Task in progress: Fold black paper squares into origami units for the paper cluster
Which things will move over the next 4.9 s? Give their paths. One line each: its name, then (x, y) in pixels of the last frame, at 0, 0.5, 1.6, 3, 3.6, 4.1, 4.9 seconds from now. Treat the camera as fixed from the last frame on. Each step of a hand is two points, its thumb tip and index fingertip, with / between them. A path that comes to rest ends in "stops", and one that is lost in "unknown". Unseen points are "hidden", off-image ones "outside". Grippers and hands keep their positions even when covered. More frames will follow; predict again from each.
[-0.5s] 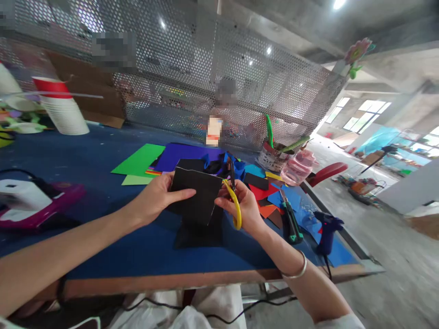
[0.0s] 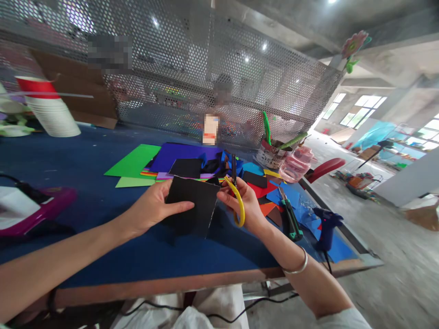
black paper sheet: (193, 205) (188, 194) (178, 220) (171, 210) stops
yellow-handled scissors: (236, 191) (225, 200) (214, 209) (212, 214) (210, 214) stops
left hand: (198, 206)/(196, 192) (197, 197)/(190, 183) (194, 208)/(193, 201) (184, 200)/(189, 196) (182, 204)/(189, 198) (182, 205)/(187, 200) (187, 209)/(188, 204)
right hand: (212, 195)/(223, 187) (200, 213)/(215, 196) (195, 214)/(208, 204) (190, 232)/(205, 207) (189, 237)/(206, 211) (190, 239)/(205, 211) (190, 237)/(208, 218)

